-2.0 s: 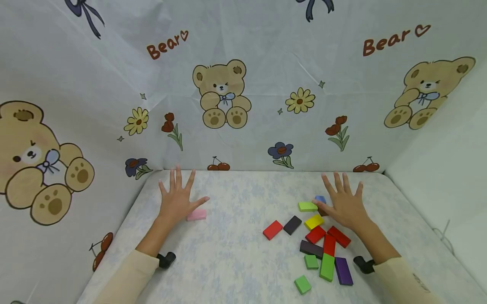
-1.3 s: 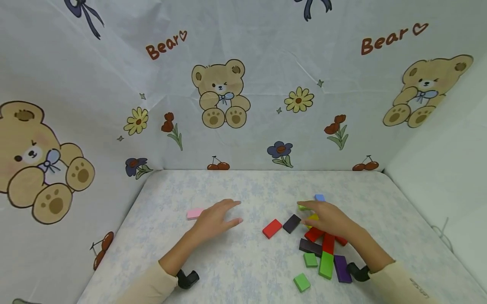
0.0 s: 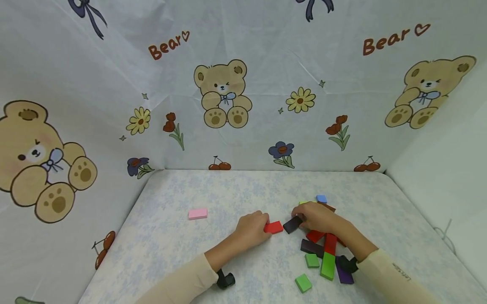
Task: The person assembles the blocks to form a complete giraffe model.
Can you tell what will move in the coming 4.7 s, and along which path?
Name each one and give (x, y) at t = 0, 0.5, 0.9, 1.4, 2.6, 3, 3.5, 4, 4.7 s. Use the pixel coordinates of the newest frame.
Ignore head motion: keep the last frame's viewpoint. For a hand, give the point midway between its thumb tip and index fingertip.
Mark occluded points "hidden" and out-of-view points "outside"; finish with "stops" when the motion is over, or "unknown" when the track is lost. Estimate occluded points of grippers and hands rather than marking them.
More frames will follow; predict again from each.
red rectangular block: (273, 227) (257, 228) (245, 229) (233, 231) (231, 235) stops
black rectangular block: (293, 224) (287, 227) (282, 231) (272, 238) (249, 252) (242, 249) (236, 247) stops
left hand: (271, 232) (256, 232) (244, 233) (233, 234) (229, 233) (229, 234) stops
right hand: (299, 224) (296, 229) (291, 233) (281, 241) (255, 255) (249, 253) (245, 253) (243, 253) (260, 240)

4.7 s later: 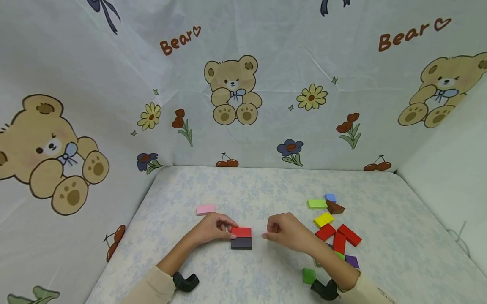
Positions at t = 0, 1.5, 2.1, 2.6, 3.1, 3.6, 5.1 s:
yellow rectangular block: (323, 220) (323, 220) (324, 221) (323, 221) (323, 220) (323, 217) (280, 231)
right hand: (270, 238) (335, 218) (333, 220) (332, 222) (332, 223) (332, 221) (289, 234)

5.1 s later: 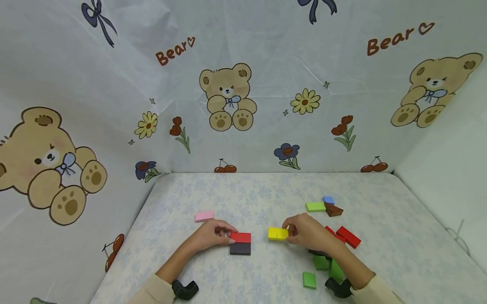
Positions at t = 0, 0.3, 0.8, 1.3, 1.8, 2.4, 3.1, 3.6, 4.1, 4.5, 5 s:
yellow rectangular block: (279, 234) (270, 240) (263, 239) stops
red rectangular block: (348, 236) (348, 236) (348, 236) (348, 236) (348, 236) (348, 236) (348, 236) (348, 236) (346, 235) (346, 233) (342, 227)
right hand: (288, 237) (280, 242) (271, 243) (268, 242) (272, 236) (305, 233) (343, 227) (356, 238) (356, 240) (357, 240) (354, 235)

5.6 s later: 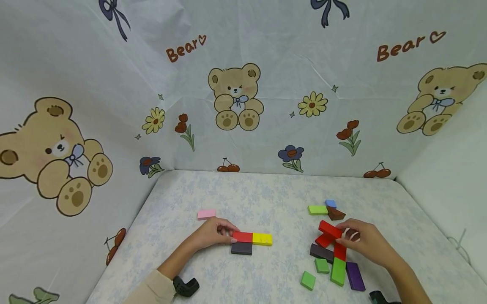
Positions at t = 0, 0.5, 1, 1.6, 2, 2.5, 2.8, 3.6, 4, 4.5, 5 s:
red rectangular block: (330, 230) (309, 237) (288, 247) (275, 253) (270, 252) (266, 250) stops
right hand: (339, 237) (319, 243) (299, 253) (283, 256) (279, 256) (276, 257) (274, 256) (272, 256) (273, 255) (296, 242) (324, 228)

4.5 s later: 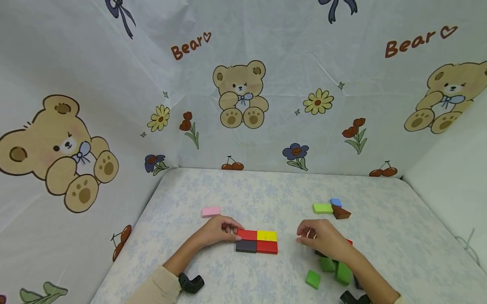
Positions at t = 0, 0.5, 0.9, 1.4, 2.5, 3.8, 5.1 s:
red rectangular block: (331, 237) (331, 237) (330, 237) (327, 236) (327, 234) (312, 226) (282, 254)
right hand: (301, 241) (329, 227) (335, 234) (336, 238) (330, 234) (318, 228) (287, 256)

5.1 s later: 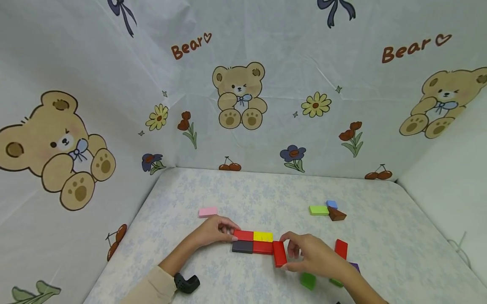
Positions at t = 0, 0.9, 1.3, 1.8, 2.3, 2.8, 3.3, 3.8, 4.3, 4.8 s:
red rectangular block: (279, 254) (259, 279) (253, 275) (249, 273) (241, 269) (237, 263) stops
right hand: (283, 257) (264, 284) (256, 279) (252, 282) (244, 279) (241, 277) (239, 276) (241, 275) (259, 264) (290, 249)

